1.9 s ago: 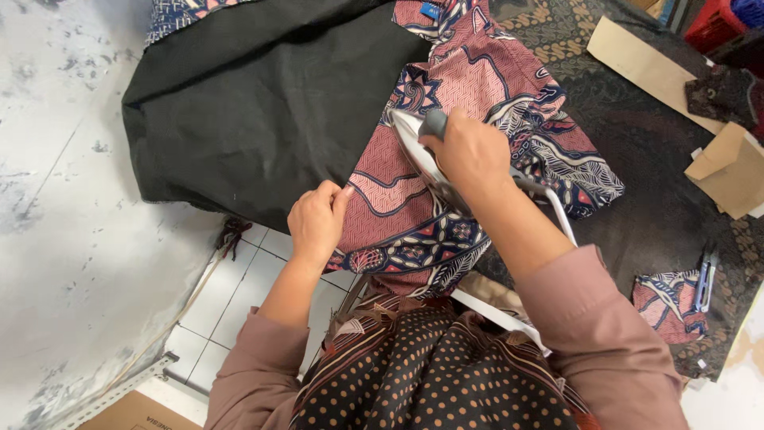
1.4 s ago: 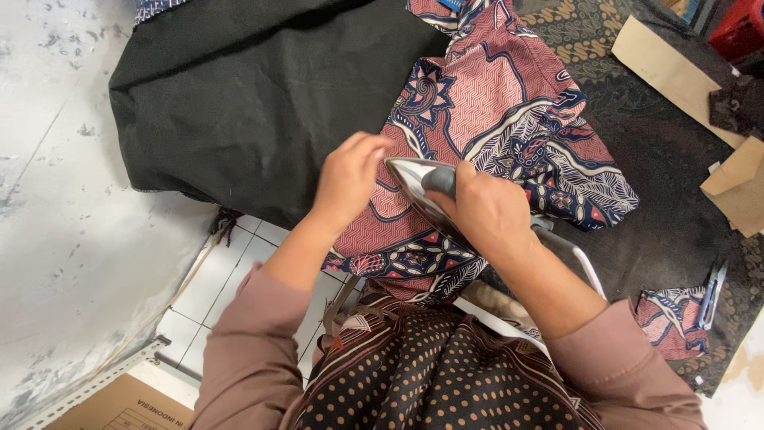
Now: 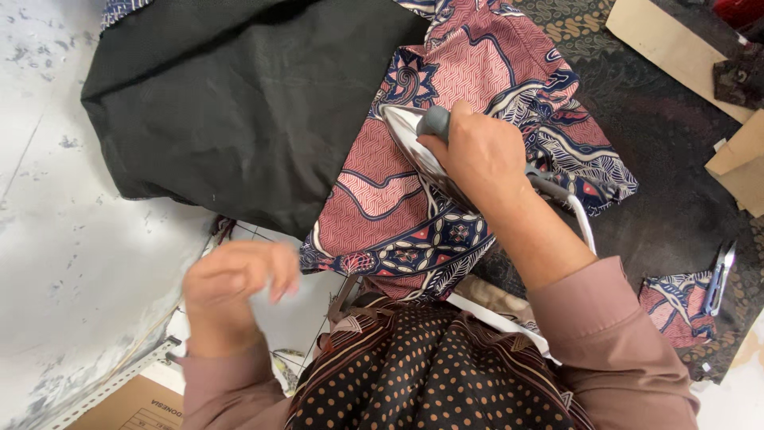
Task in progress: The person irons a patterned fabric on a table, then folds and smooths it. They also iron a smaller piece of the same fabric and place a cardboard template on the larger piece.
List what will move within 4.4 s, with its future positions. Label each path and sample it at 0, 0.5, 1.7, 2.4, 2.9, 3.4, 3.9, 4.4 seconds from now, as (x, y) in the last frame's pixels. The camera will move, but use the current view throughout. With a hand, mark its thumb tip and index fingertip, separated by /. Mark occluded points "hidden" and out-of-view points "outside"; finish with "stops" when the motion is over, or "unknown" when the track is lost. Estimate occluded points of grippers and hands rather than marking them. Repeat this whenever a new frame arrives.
clothes iron with grey handle: (442, 153) (444, 148) (635, 337) outside outside outside outside (658, 303)
batik shirt with black lining: (372, 137) (375, 127) (402, 121) stops
small batik pocket piece: (677, 308) (677, 308) (677, 308) (677, 308) (651, 278) (607, 249) (598, 248) (598, 259)
left hand: (249, 265)/(256, 282) (384, 147)/(378, 145) (458, 264)/(460, 214) (511, 296)/(529, 268) (569, 293)/(588, 267) (580, 295)/(607, 260) (572, 260)/(596, 244) (574, 266)/(605, 215)
right hand: (421, 142)/(460, 133) (420, 134)/(458, 123) (665, 348)/(681, 335) outside (690, 287)/(703, 271) outside (745, 335)/outside (643, 284)/(690, 303)

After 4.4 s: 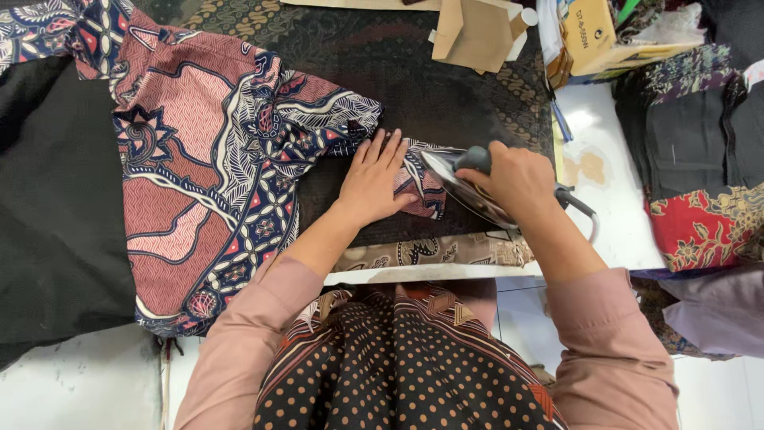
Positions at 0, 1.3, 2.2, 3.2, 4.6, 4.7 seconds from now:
clothes iron with grey handle: (480, 183) (494, 228) (658, 169) stops
small batik pocket piece: (418, 179) (415, 173) (415, 178) (411, 207) (400, 215) (398, 211)
left hand: (410, 196)/(402, 142) (370, 199)/(373, 176) (411, 200)/(410, 163) (409, 164)/(403, 156) (360, 201)/(369, 197) (359, 198)/(368, 196)
right hand: (456, 176)/(497, 168) (481, 230)/(501, 212) (449, 192)/(450, 172) (503, 133)/(514, 119) (441, 187)/(434, 188) (440, 189)/(433, 184)

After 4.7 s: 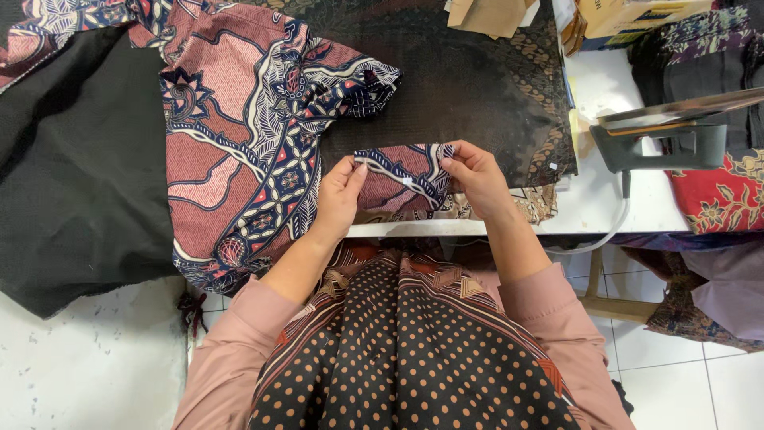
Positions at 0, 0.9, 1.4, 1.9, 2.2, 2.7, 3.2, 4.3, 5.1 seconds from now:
small batik pocket piece: (401, 179) (404, 179) (407, 184) (407, 189) (404, 192) (409, 187) (439, 207) (435, 170) (408, 173)
left hand: (364, 168)/(373, 166) (373, 171)/(367, 160) (373, 168)/(374, 157) (378, 173)/(375, 166) (372, 174)/(367, 170) (372, 177)/(368, 171) (429, 176)/(428, 166) (400, 153)/(402, 152) (377, 154)/(380, 151)
right hand: (444, 159)/(438, 155) (444, 165)/(440, 153) (450, 163)/(447, 157) (447, 171)/(452, 156) (452, 170)/(447, 161) (457, 168)/(458, 153) (436, 182)/(440, 172) (480, 149)/(481, 146) (447, 151)/(448, 148)

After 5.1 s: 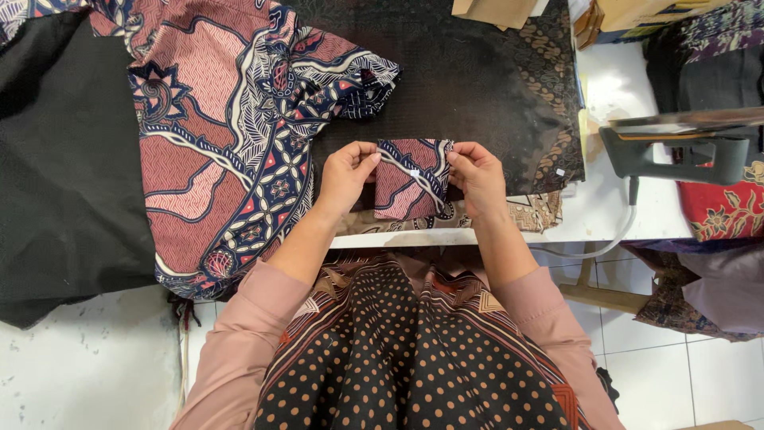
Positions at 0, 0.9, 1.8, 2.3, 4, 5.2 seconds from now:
small batik pocket piece: (412, 178) (407, 180) (403, 177) (407, 177) (442, 238) (444, 210)
left hand: (377, 156)/(380, 152) (372, 159)/(376, 148) (378, 172)/(369, 139) (379, 162)/(372, 138) (425, 184)/(426, 140) (457, 178)/(453, 140)
right hand: (451, 153)/(453, 149) (451, 156)/(453, 155) (382, 147)/(382, 139) (425, 146)/(421, 154) (462, 194)/(449, 194) (487, 164)/(490, 164)

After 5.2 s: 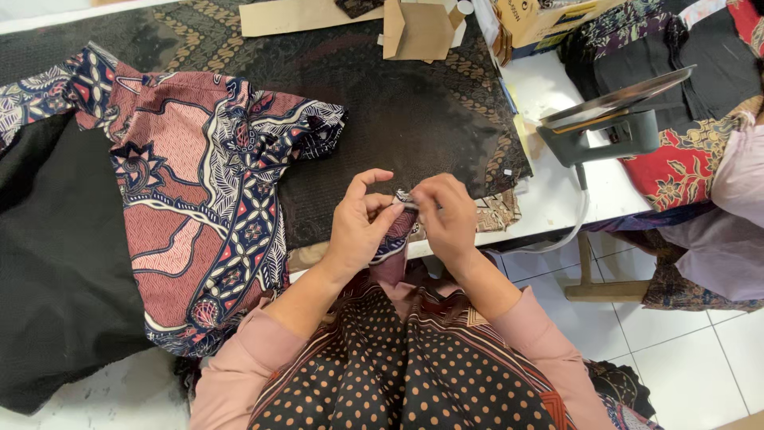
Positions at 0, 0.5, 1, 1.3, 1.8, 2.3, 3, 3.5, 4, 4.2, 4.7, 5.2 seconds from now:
small batik pocket piece: (393, 236) (396, 229) (382, 230) (363, 221) (375, 225) (376, 201) (370, 202) (369, 190) (372, 186) stops
left hand: (398, 207)/(388, 176) (394, 206)/(384, 179) (371, 208)/(367, 188) (349, 199)/(345, 180) (365, 183)/(366, 157) (387, 230)/(377, 188) (378, 223)/(385, 192) (387, 205)/(395, 177) (384, 204)/(400, 180) (383, 204)/(398, 179) (383, 203)/(398, 180) (379, 198)/(390, 168)
right hand: (420, 191)/(422, 190) (417, 189)/(419, 193) (408, 204)/(409, 206) (445, 194)/(441, 170) (414, 229)/(417, 235) (423, 228)/(419, 197) (429, 240)/(433, 236) (411, 244)/(415, 233) (390, 258)/(385, 222) (392, 264)/(386, 244) (399, 225)/(399, 221) (380, 238)/(370, 210)

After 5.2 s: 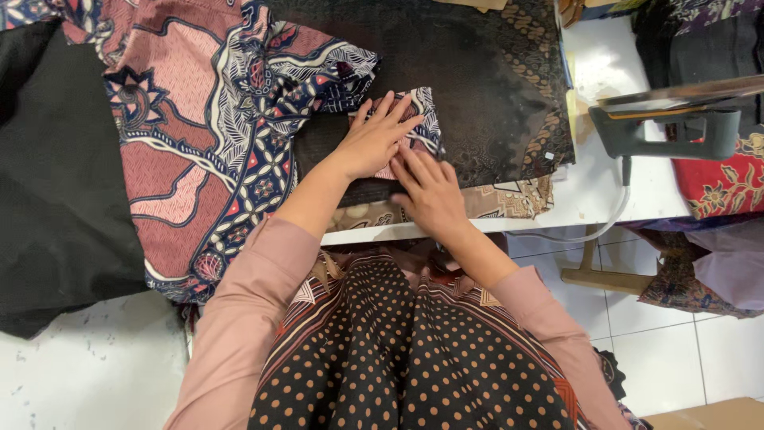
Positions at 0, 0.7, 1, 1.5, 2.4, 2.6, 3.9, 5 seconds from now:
batik shirt with black lining: (150, 155) (150, 155) (150, 155) (150, 155) (150, 155) (150, 155) (150, 155) (94, 161)
small batik pocket piece: (398, 134) (395, 139) (396, 139) (406, 160) (401, 160) (399, 158) (412, 167) (382, 183)
long cardboard template strip: hidden hidden hidden hidden outside outside outside (251, 154)
left hand: (401, 149)/(419, 116) (399, 134)/(410, 116) (406, 168)/(414, 120) (376, 183)/(378, 153) (322, 148)/(286, 104) (317, 152)/(293, 112) (263, 44)/(270, 35) (176, 45)/(159, 19)
right hand: (400, 196)/(395, 165) (389, 236)/(389, 214) (450, 213)/(475, 193) (443, 194)/(456, 182) (410, 161)/(426, 119) (408, 161)/(426, 117) (425, 169)/(436, 128) (270, 167)/(250, 108)

